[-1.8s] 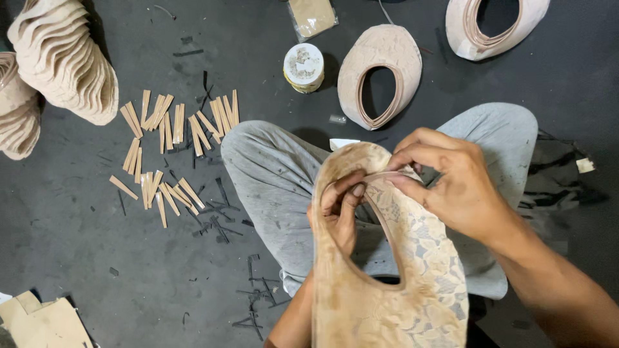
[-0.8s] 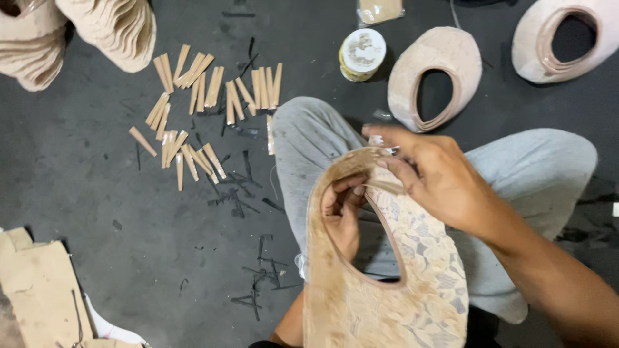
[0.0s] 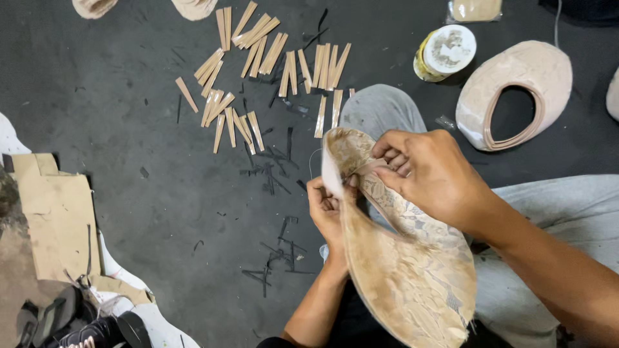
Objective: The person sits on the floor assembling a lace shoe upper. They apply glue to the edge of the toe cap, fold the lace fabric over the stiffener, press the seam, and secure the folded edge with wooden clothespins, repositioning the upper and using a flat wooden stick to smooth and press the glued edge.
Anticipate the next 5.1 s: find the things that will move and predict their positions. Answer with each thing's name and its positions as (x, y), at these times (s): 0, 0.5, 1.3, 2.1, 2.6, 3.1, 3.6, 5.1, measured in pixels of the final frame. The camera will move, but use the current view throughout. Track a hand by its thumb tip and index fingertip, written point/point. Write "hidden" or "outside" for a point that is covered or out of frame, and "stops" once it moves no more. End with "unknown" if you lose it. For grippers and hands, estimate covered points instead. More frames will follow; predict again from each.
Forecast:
beige lace shoe upper: (404, 246) (389, 242) (381, 237) (401, 226) (430, 265) (478, 289) (504, 307) (596, 210)
tapered tan strip: (372, 167) (356, 160) (350, 161) (360, 154) (396, 176) (437, 191) hidden hidden
left hand: (351, 179)/(337, 179) (346, 172)/(335, 163) (344, 177)/(338, 182) (350, 166)/(348, 163) (384, 178)/(385, 186) (434, 208)/(430, 190) (447, 207)/(448, 200) (567, 222)/(564, 221)
right hand: (374, 173)/(378, 152) (363, 165)/(370, 153) (355, 162)/(355, 150) (360, 163)/(358, 139) (405, 190)/(395, 146) (444, 187)/(444, 181) (483, 195)/(478, 179) (601, 239)/(583, 217)

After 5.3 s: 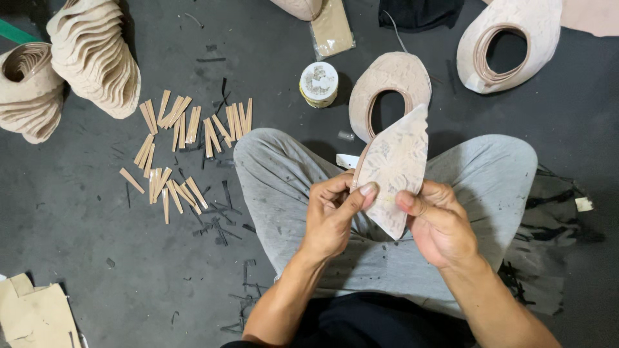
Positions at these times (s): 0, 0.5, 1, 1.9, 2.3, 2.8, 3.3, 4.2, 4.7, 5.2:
beige lace shoe upper: (394, 172) (469, 118) (368, 113) (380, 253) (425, 229) (445, 129) (539, 28) (516, 42) (507, 48) (507, 48)
left hand: (370, 188)/(376, 187) (333, 161)/(370, 194) (368, 179)/(376, 177) (366, 194)/(371, 183) (357, 177)/(358, 167) (411, 199)/(384, 148) (260, 168)/(236, 150) (235, 175)/(229, 162) (204, 162)/(202, 159) (189, 197)/(181, 200)
right hand: (406, 197)/(394, 183) (413, 208)/(410, 193) (428, 191)/(414, 180) (403, 197)/(392, 185) (430, 182)/(432, 156) (402, 192)/(412, 171) (532, 74)/(541, 71) unknown

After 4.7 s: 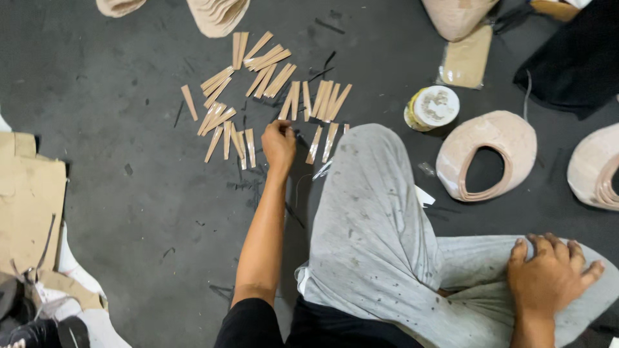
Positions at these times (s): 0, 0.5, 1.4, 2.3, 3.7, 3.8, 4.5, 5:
beige lace shoe upper: (486, 153) (486, 153) (486, 153) (486, 153) outside outside (478, 220) (446, 212)
small stack of beige shoe uppers: (486, 158) (486, 158) (486, 158) (486, 158) (497, 182) (517, 162) (576, 178) (576, 178)
tapered tan strip: (251, 148) (251, 148) (552, 227) (449, 194) hidden hidden (572, 257) (602, 288)
left hand: (289, 128)/(288, 124) (255, 153)/(244, 152) (472, 197)/(472, 179) (457, 200)/(448, 179) (485, 152)/(500, 154) (483, 147)/(497, 143) (547, 261)/(549, 245) (544, 265)/(542, 228)
right hand: (528, 248)/(537, 248) (519, 246)/(525, 245) (583, 237)/(575, 229) (506, 214)/(521, 208) outside outside outside outside

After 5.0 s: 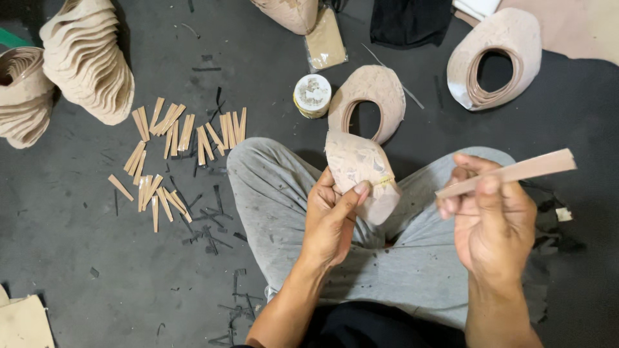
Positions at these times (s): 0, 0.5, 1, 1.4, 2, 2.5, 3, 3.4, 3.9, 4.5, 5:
beige lace shoe upper: (361, 174) (361, 184) (362, 182) (357, 182) (355, 183) (354, 183) (353, 185) (348, 188) (345, 189) (341, 183) (335, 178)
tapered tan strip: (507, 174) (475, 173) (454, 158) (443, 158) (438, 157) (438, 159) (435, 161) (430, 168) (429, 170) (402, 153) (404, 149)
left hand: (363, 187)/(358, 158) (374, 196)/(366, 171) (374, 196)/(369, 172) (374, 199)/(366, 175) (373, 199)/(364, 175) (373, 198)/(363, 175) (373, 198)/(362, 176) (380, 198)/(362, 180) (379, 199)/(362, 183) (372, 193)/(363, 180) (377, 197)/(368, 182)
right hand: (486, 180)/(463, 169) (442, 181)/(442, 172) (425, 175)/(429, 156) (415, 176)/(418, 157) (410, 177)/(413, 157) (409, 178)/(414, 159) (407, 178)/(411, 159) (399, 185)/(402, 165) (400, 187)/(401, 168) (407, 171)/(420, 137) (392, 194)/(396, 179)

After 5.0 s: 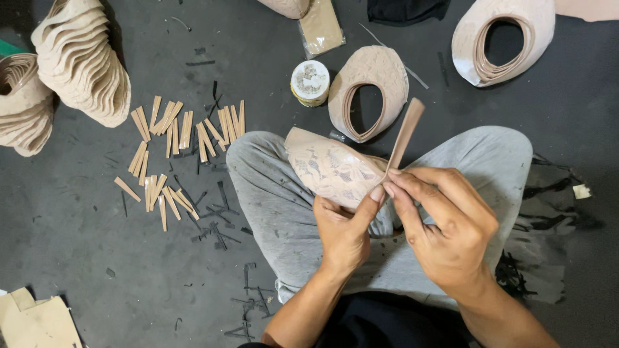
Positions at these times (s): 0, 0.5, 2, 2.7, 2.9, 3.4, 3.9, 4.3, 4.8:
beige lace shoe upper: (336, 170) (337, 167) (473, 132) (396, 254) (402, 256) (402, 267) (394, 265) (403, 268) (402, 275)
tapered tan strip: (404, 137) (391, 184) (399, 186) (391, 183) (393, 183) (397, 179) (390, 173) (388, 184) (389, 193)
left hand: (378, 190)/(368, 174) (381, 195)/(376, 182) (368, 191)/(374, 172) (362, 194)/(363, 189) (363, 195)/(364, 191) (368, 196)/(371, 189) (362, 195)/(367, 187) (360, 196)/(358, 189) (363, 202)/(360, 191)
right hand: (393, 187)/(396, 171) (392, 188)/(397, 175) (471, 196)/(460, 185) (416, 174)/(409, 136) (417, 173)/(408, 135) (422, 171)/(417, 126) (414, 171)/(408, 149) (407, 193)/(409, 178) (409, 208)/(416, 191)

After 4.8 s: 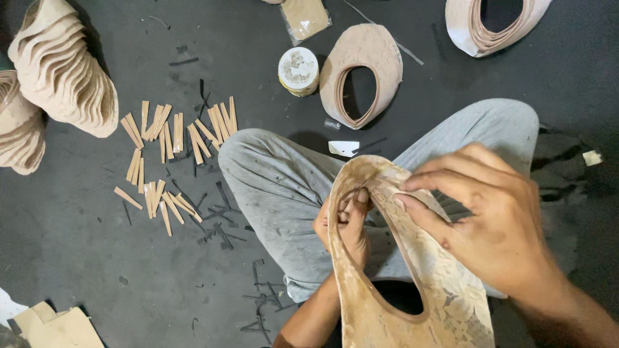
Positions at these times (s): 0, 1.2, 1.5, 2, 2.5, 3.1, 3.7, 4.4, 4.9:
beige lace shoe upper: (406, 271) (402, 273) (404, 268) (393, 274) (390, 272) (409, 279) (428, 278) (418, 277) (429, 253)
tapered tan strip: (387, 186) (379, 174) (378, 172) (373, 175) (373, 174) (381, 183) (384, 182) (389, 179) (395, 170)
left hand: (361, 195)/(357, 184) (368, 198)/(366, 189) (369, 195)/(361, 183) (369, 193)/(364, 187) (368, 188)/(363, 190) (371, 195)/(373, 193) (380, 193)/(382, 188) (385, 191)/(386, 191) (384, 200)/(388, 197)
right hand: (407, 203)/(414, 184) (397, 169)/(392, 130) (396, 166)/(386, 129) (395, 169)/(385, 132) (394, 171)/(380, 134) (374, 188)/(357, 139) (390, 178)/(366, 135) (396, 169)/(375, 122) (391, 177)/(388, 105)

